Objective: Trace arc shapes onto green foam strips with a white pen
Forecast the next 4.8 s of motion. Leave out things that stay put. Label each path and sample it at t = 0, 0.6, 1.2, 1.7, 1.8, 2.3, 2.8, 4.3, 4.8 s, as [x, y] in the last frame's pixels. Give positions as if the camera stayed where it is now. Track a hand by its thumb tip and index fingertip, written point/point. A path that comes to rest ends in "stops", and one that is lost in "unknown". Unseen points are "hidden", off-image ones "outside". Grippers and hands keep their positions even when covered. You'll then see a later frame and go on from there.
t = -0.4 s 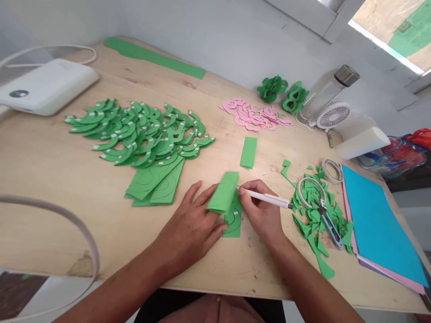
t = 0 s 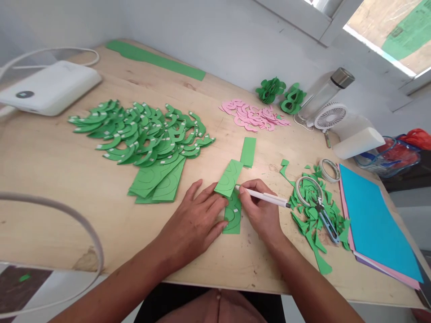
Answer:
white pen: [263, 196] [269, 200] [233, 205] [233, 208] [236, 209] [167, 203] [172, 212] [272, 198] [264, 182]
green strip with traced arcs: [229, 178] [229, 178] [227, 178] [227, 180] [228, 179] [144, 176] [139, 181] [152, 176] [152, 176]
left hand: [223, 217]/[227, 211] [222, 218]/[226, 213] [225, 221]/[227, 215] [226, 222]/[227, 213] [226, 222]/[228, 213] [218, 222]/[227, 210] [222, 220]/[229, 203] [224, 219]/[229, 210] [224, 218]/[228, 210]
right hand: [240, 189]/[241, 193] [251, 183]/[245, 176] [236, 191]/[223, 189] [234, 193]/[223, 195] [236, 190]/[224, 194] [155, 174]/[158, 191] [152, 189]/[166, 203] [252, 186]/[241, 183] [241, 183]/[240, 183]

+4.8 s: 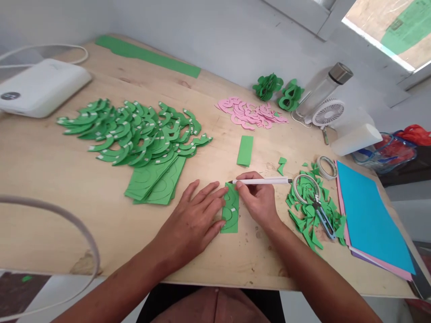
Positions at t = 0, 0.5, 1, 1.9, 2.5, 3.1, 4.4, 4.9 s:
white pen: [261, 181] [258, 182] [257, 184] [262, 195] [264, 200] [265, 204] [267, 210] [266, 211]
right hand: [238, 183]/[237, 183] [234, 184]/[234, 184] [234, 185]/[234, 187] [239, 193]/[239, 195] [241, 198]/[240, 200] [242, 202]/[240, 202] [244, 206]/[242, 208] [244, 207]/[242, 207]

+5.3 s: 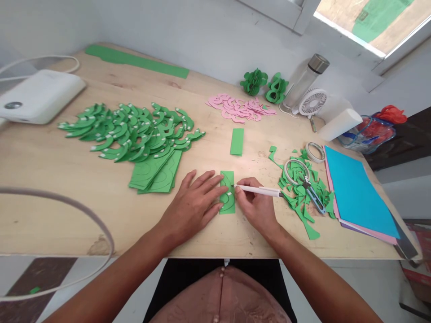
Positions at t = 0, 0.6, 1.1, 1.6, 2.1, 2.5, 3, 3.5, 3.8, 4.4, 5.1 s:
white pen: [258, 190] [259, 190] [257, 191] [256, 191] [256, 191] [258, 193] [263, 200] [256, 214] [257, 210] [259, 190] [259, 191]
right hand: [238, 189]/[236, 191] [238, 188]/[236, 190] [236, 190]/[236, 193] [235, 192]/[234, 194] [236, 192]/[235, 194] [238, 194]/[236, 196] [240, 196]/[237, 195] [238, 205]/[228, 198] [239, 203]/[231, 196] [238, 190]/[237, 192] [239, 192]/[236, 193]

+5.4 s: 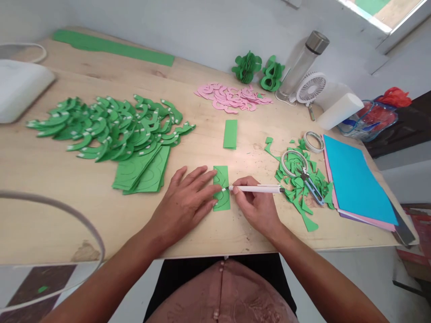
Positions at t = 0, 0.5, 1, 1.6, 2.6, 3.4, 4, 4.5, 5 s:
white pen: [255, 188] [259, 195] [260, 198] [251, 212] [259, 191] [257, 192] [258, 196] [259, 199] [260, 201]
right hand: [235, 189]/[232, 191] [237, 194]/[235, 195] [239, 196]/[236, 199] [234, 199]/[224, 190] [236, 191]/[235, 192] [236, 191]/[234, 194] [236, 193]/[235, 196] [238, 196]/[236, 199] [239, 199]/[237, 202]

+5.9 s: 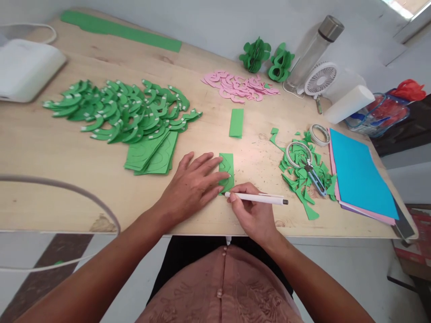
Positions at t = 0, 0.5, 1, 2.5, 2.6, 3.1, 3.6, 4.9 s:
white pen: [256, 197] [253, 199] [252, 199] [259, 199] [260, 199] [264, 196] stops
right hand: [232, 195]/[229, 199] [230, 196]/[226, 199] [230, 196]/[225, 199] [236, 194]/[232, 197] [237, 194]/[233, 196] [241, 191]/[238, 193] [244, 189]/[241, 191] [247, 183]/[240, 174]

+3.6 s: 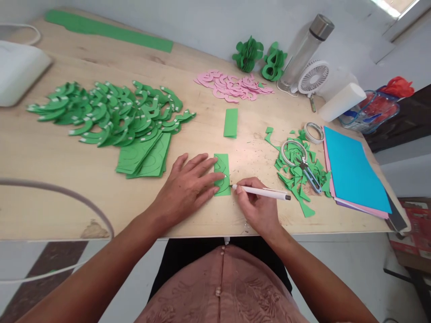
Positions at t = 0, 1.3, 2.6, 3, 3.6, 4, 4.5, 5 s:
white pen: [260, 192] [260, 195] [241, 209] stops
left hand: [215, 186]/[222, 179] [216, 185]/[223, 180] [214, 187]/[218, 175] [215, 187]/[217, 175] stops
right hand: [239, 189]/[236, 191] [241, 183]/[235, 174] [230, 192]/[222, 183] stops

